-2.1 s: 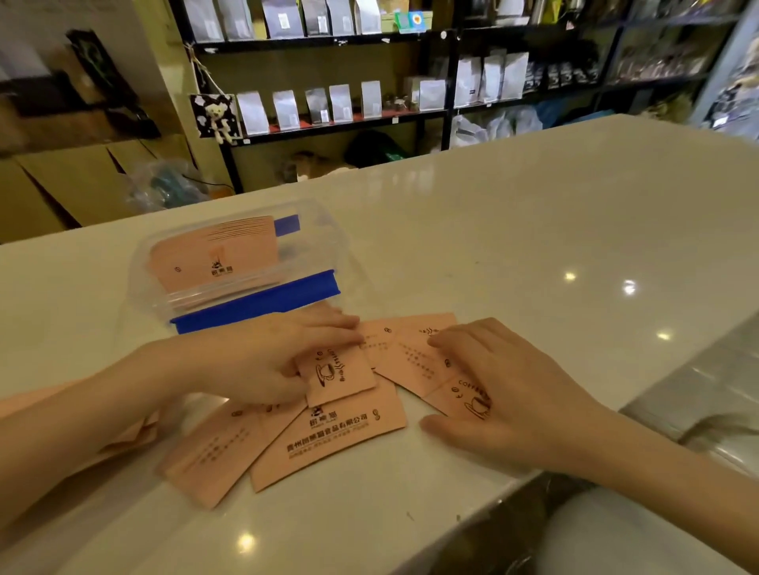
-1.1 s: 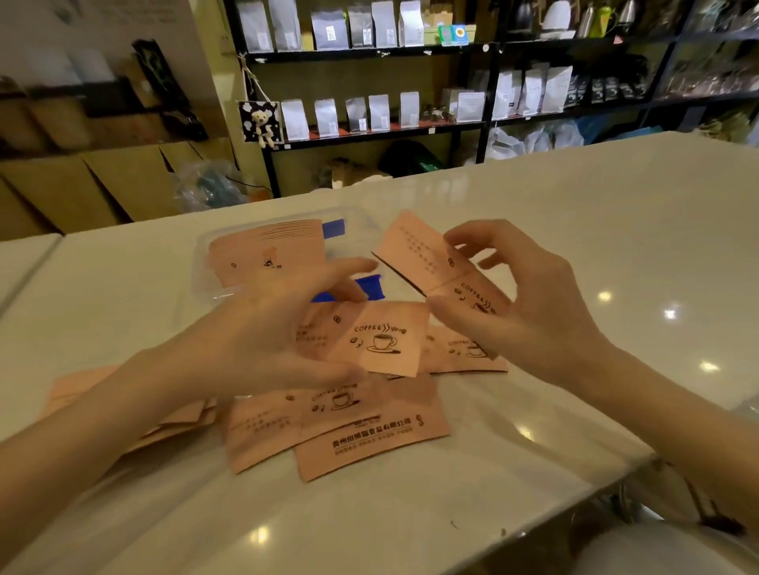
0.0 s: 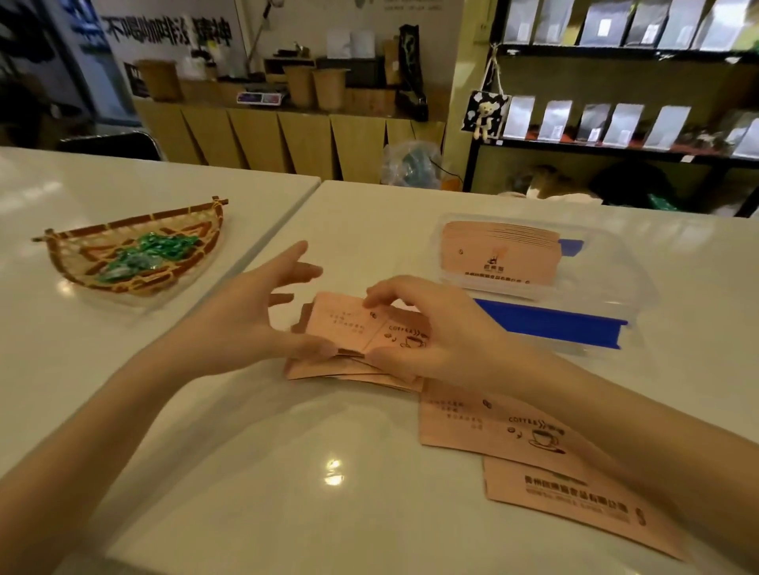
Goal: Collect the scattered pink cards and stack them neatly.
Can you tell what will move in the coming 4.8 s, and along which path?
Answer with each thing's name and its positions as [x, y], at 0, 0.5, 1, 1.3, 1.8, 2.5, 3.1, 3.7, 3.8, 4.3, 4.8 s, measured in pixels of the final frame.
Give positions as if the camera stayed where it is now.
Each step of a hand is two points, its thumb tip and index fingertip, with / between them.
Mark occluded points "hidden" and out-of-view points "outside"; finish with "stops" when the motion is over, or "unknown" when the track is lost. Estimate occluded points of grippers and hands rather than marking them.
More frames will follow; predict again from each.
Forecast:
pink card with coffee cup print: [374, 328] [346, 321] [346, 321] [346, 321] [346, 321] hidden hidden hidden hidden hidden hidden
pink card with coffee cup print: [498, 424] [498, 424] [508, 426] [504, 422] [563, 388] [366, 329] hidden hidden hidden hidden hidden
pink card with company logo and text: [578, 498] [578, 498] [578, 498] [577, 493] [577, 456] [414, 285] [393, 333] [388, 334] [388, 334] [388, 334] hidden
pink card with coffee cup print: [752, 477] [752, 477] [752, 477] [752, 477] [752, 477] [752, 477] [752, 477] [752, 477] [752, 477] [729, 443] [477, 307]
left hand: [341, 357]/[326, 233] [532, 444]/[560, 318] [510, 473]/[522, 390] [504, 456]/[521, 361] [538, 452]/[551, 312] [359, 353]/[363, 263] [409, 387]/[414, 289] [687, 458]/[702, 385] [675, 462]/[694, 398] [665, 450]/[676, 371] [436, 341]/[435, 260]
right hand: [359, 349]/[352, 297] [522, 377]/[509, 321] [583, 532]/[566, 413] [588, 534]/[568, 419] [598, 506]/[597, 349] [411, 321]/[427, 222] [418, 351]/[420, 269] [710, 439]/[705, 375] [716, 474]/[710, 391] [728, 486]/[724, 379] [491, 343]/[484, 250]

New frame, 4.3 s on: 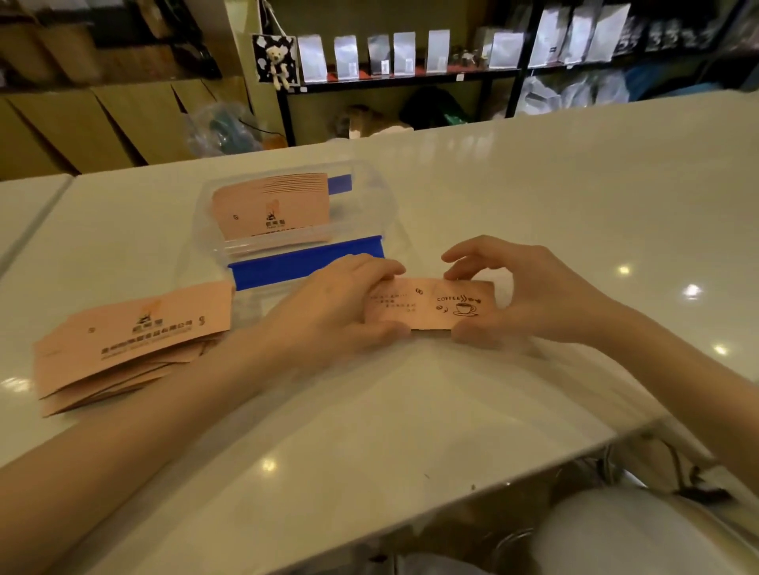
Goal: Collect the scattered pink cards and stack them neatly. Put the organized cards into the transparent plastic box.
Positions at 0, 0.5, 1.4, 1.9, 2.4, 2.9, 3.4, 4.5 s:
pink card with coffee cup print: [429, 305] [249, 268] [190, 321] [196, 323] hidden hidden hidden hidden
stack of pink cards: [134, 346] [134, 346] [134, 346] [157, 345] [155, 346] [159, 357] [218, 335] [222, 330]
left hand: [415, 326]/[415, 264] [173, 320]/[156, 239] [59, 365]/[90, 333] [92, 353]/[115, 303] [90, 395]/[120, 341] [109, 407]/[108, 312] [181, 372]/[172, 285] [210, 385]/[168, 286]
right hand: [452, 333]/[437, 258] [224, 302]/[193, 215] [120, 343]/[109, 299] [130, 328]/[119, 286] [131, 360]/[143, 333] [142, 382]/[124, 309] [224, 360]/[213, 267] [227, 358]/[243, 260]

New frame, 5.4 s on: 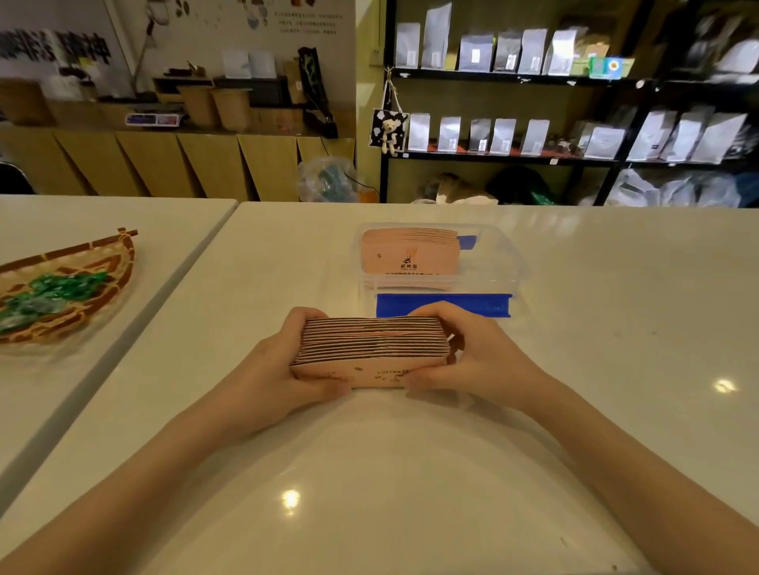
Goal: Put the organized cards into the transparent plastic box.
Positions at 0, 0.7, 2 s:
stack of pink cards: [372, 351] [424, 210] [414, 263]
left hand: [351, 388]/[338, 324] [401, 237]/[401, 190] [381, 269]/[389, 246]
right hand: [400, 378]/[399, 320] [452, 226]/[451, 189] [447, 269]/[443, 243]

